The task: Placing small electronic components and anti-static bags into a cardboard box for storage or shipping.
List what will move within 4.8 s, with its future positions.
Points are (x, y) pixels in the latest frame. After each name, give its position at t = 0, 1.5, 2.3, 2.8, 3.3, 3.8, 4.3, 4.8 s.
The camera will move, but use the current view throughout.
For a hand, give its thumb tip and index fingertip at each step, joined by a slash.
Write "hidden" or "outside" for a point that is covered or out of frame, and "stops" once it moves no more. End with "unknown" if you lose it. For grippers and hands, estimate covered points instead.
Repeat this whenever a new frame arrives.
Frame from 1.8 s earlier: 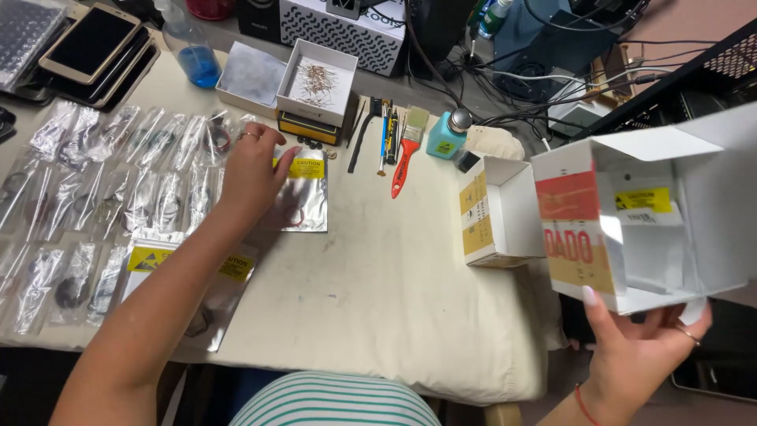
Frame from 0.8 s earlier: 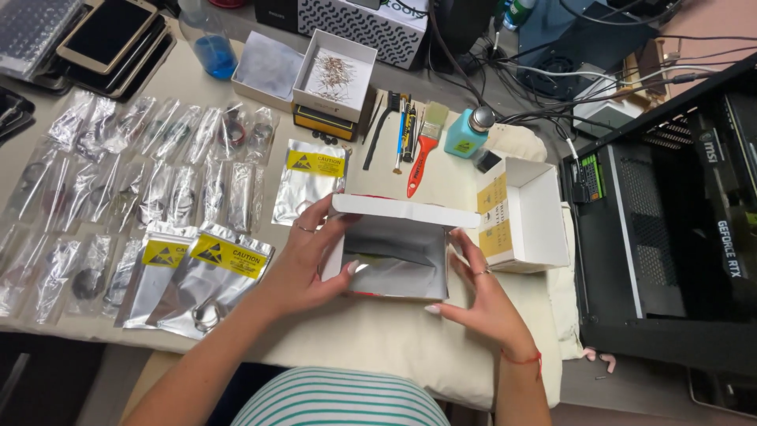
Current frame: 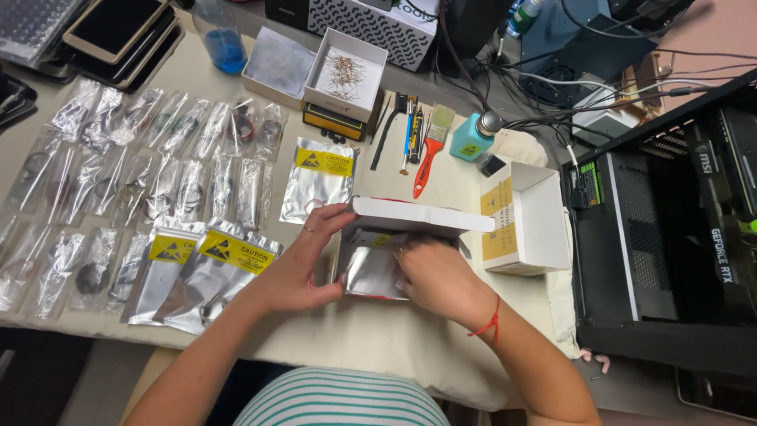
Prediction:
white cardboard box with red tape and hinged lid: (402, 251) (394, 247) (394, 248) (398, 252) (402, 255) (386, 256) (380, 258) (401, 266)
bunch of empty anti-static bags with yellow labels: (378, 263) (380, 240) (380, 252) (463, 257) (568, 215) (542, 222) stops
left hand: (339, 286)/(358, 217) (344, 278)/(356, 208) (347, 279)/(355, 210) (343, 283)/(356, 211) (349, 284)/(349, 217) (339, 283)/(333, 211) (330, 288)/(330, 217) (348, 285)/(355, 226)
right hand: (404, 280)/(408, 265) (415, 256)/(408, 245) (407, 253)/(399, 250) (474, 261)/(481, 250) (575, 214)/(580, 217) (552, 221)/(562, 209) (556, 218)/(559, 220) (435, 279)/(437, 267)

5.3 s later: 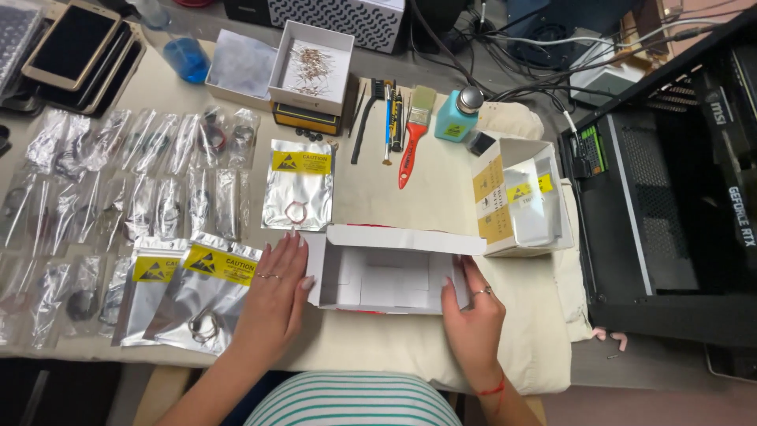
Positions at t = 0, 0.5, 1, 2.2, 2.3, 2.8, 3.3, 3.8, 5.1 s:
white cardboard box with red tape and hinged lid: (390, 272) (389, 270) (386, 270) (390, 251) (392, 256) (394, 254) (394, 257) (388, 262) (384, 262)
large silver anti-static bag with a red ring: (298, 186) (298, 186) (299, 186) (335, 206) (377, 246) (402, 254) (400, 250) (386, 273) (376, 274)
left hand: (305, 282)/(307, 247) (320, 288)/(318, 246) (272, 207)/(269, 187) (300, 216)/(300, 204) (355, 240)/(360, 241) (386, 240)/(391, 241) (384, 276)/(374, 229) (343, 310)/(343, 282) (333, 306)/(332, 285)
right hand: (450, 282)/(464, 258) (444, 279)/(458, 252) (469, 278)/(474, 268) (463, 202)/(456, 183) (465, 196)/(452, 183) (462, 195)/(450, 191) (444, 207)/(440, 203) (417, 228)/(433, 208) (401, 272)/(396, 265)

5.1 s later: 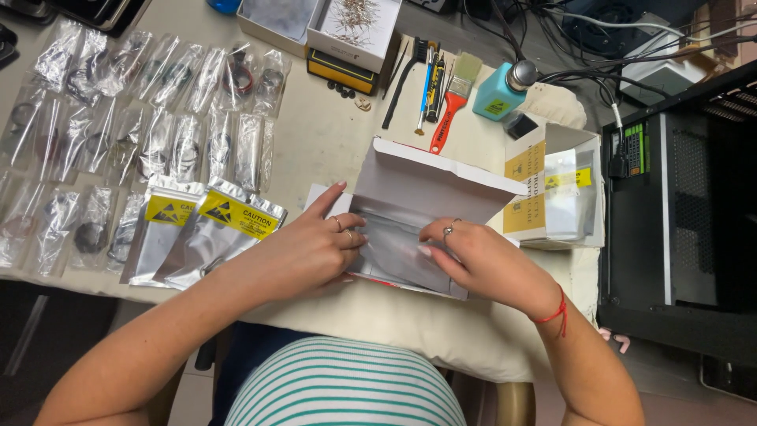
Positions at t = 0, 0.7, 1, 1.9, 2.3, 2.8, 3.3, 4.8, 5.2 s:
white cardboard box with red tape and hinged lid: (412, 237) (415, 234) (411, 237) (408, 240) (406, 232) (399, 235) (392, 238) (416, 233) (417, 232)
large silver anti-static bag with a red ring: (400, 248) (402, 217) (401, 222) (388, 242) (362, 261) (362, 261) (362, 261) hidden hidden
large silver anti-static bag with metal rings: (220, 234) (220, 234) (220, 234) (220, 234) (212, 246) (224, 248) (228, 249) (398, 234) (406, 232)
left hand: (352, 274)/(354, 253) (375, 273)/(387, 220) (370, 282)/(387, 215) (367, 292)/(384, 210) (365, 297)/(371, 238) (359, 294)/(363, 237) (360, 294)/(365, 239) (367, 287)/(391, 206) (368, 287)/(391, 225)
right hand: (429, 249)/(423, 242) (422, 216)/(426, 213) (419, 217)/(429, 207) (399, 207)/(391, 184) (222, 231)/(189, 207) (231, 235)/(199, 210) (217, 247)/(221, 222) (434, 230)/(434, 226) (431, 221)/(457, 207)

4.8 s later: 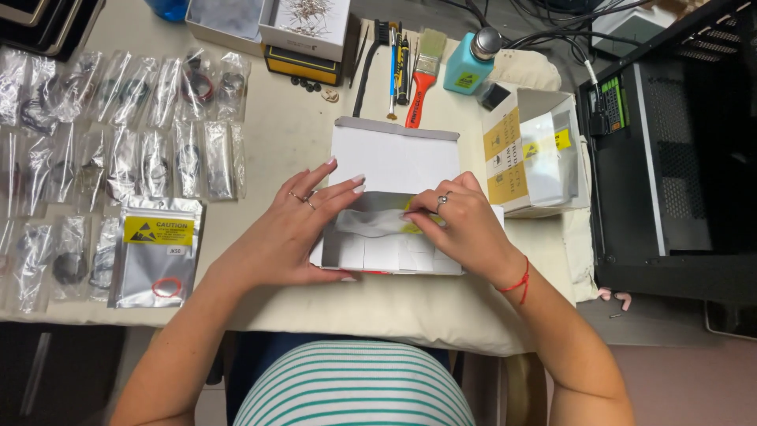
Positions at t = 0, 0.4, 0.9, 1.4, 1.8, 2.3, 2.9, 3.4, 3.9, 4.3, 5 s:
white cardboard box with red tape and hinged lid: (393, 219) (394, 218) (393, 213) (389, 214) (372, 213) (377, 230) (392, 222) (394, 221) (397, 219) (393, 214) (391, 221)
large silver anti-static bag with metal rings: (378, 222) (385, 219) hidden hidden hidden (381, 222) (383, 207) (386, 206) (383, 206) (378, 204) hidden
small silver anti-static bag with an orange-red ring: (157, 253) (157, 253) (157, 253) (181, 264) (189, 262) (277, 166) (381, 226) (376, 233) (378, 228) (381, 223) (409, 218)
left hand: (351, 281)/(362, 195) (352, 280)/(367, 214) (351, 286)/(356, 230) (320, 274)/(322, 230) (327, 279)/(332, 232) (345, 284)/(350, 215) (352, 280)/(361, 207) (353, 279)/(363, 207) (353, 277)/(359, 223) (351, 275)/(354, 231) (350, 279)/(358, 222)
right hand: (411, 214)/(410, 210) (408, 206)/(431, 187) (275, 239)/(249, 211) (185, 260)/(122, 244) (164, 254)/(139, 235) (271, 169)/(252, 155) (406, 229)/(406, 226) (398, 228)/(412, 217) (395, 223)/(415, 212) (394, 222)/(418, 208) (239, 156)/(216, 153)

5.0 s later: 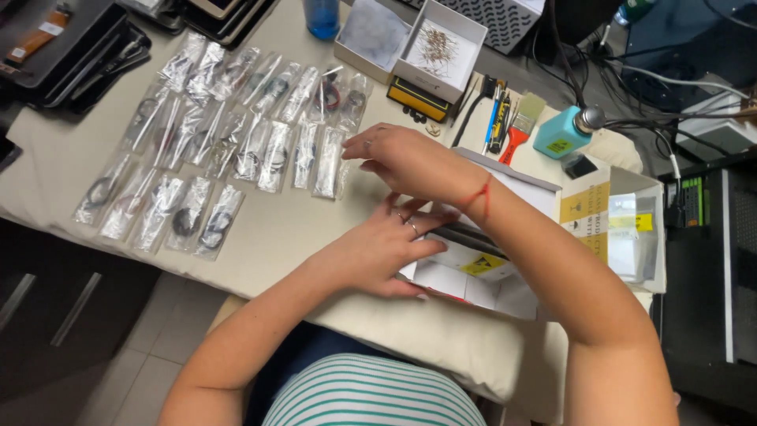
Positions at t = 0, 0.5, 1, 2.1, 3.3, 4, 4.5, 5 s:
clear plastic sleeve with a small pale part: (331, 162) (325, 175) (328, 164) (439, 266) (446, 272) hidden hidden hidden
left hand: (426, 298)/(448, 247) (420, 293)/(441, 244) (420, 294)/(442, 245) (421, 297)/(448, 248) (422, 298)/(428, 257) (422, 298)/(433, 251) (424, 298)/(438, 245) (420, 295)/(427, 249)
right hand: (366, 163)/(344, 155) (335, 163)/(327, 165) (345, 169)/(343, 161) (461, 277)/(458, 263) (472, 284)/(440, 286) (463, 241)/(440, 228) (308, 155)/(319, 154) (311, 157)/(316, 155)

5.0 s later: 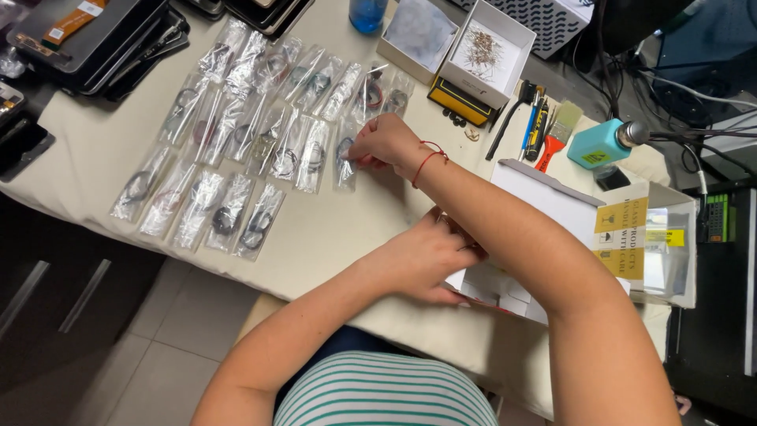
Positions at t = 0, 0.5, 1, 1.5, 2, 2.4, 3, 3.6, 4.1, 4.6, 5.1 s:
clear plastic sleeve with a blue ring: (347, 154) (511, 211) (565, 289) (536, 286) (470, 283) (464, 286) (471, 288) (471, 288) (471, 288) (471, 288) hidden
clear plastic sleeve with dark metal rings: (397, 98) (397, 98) (397, 98) (397, 98) (397, 98) (397, 98) (397, 98) (387, 104) (432, 106) (519, 238) (475, 281)
left hand: (466, 305)/(474, 259) (461, 308)/(474, 257) (470, 306)/(490, 259) (466, 305)/(490, 258) (461, 307)/(493, 255) (462, 307)/(493, 257) (469, 307)/(493, 253) (465, 307)/(491, 253) (468, 303)/(491, 251) (466, 305)/(489, 253) (467, 306)/(496, 253)
right hand: (351, 157)/(356, 155) (518, 218)/(532, 206) (577, 298)/(583, 290) (554, 301)/(572, 291) (482, 291)/(486, 289) (477, 291)/(481, 293) (447, 144)/(443, 146) (402, 114)/(403, 110) (432, 106)/(451, 102) (533, 244)/(526, 227) (484, 289)/(478, 280)

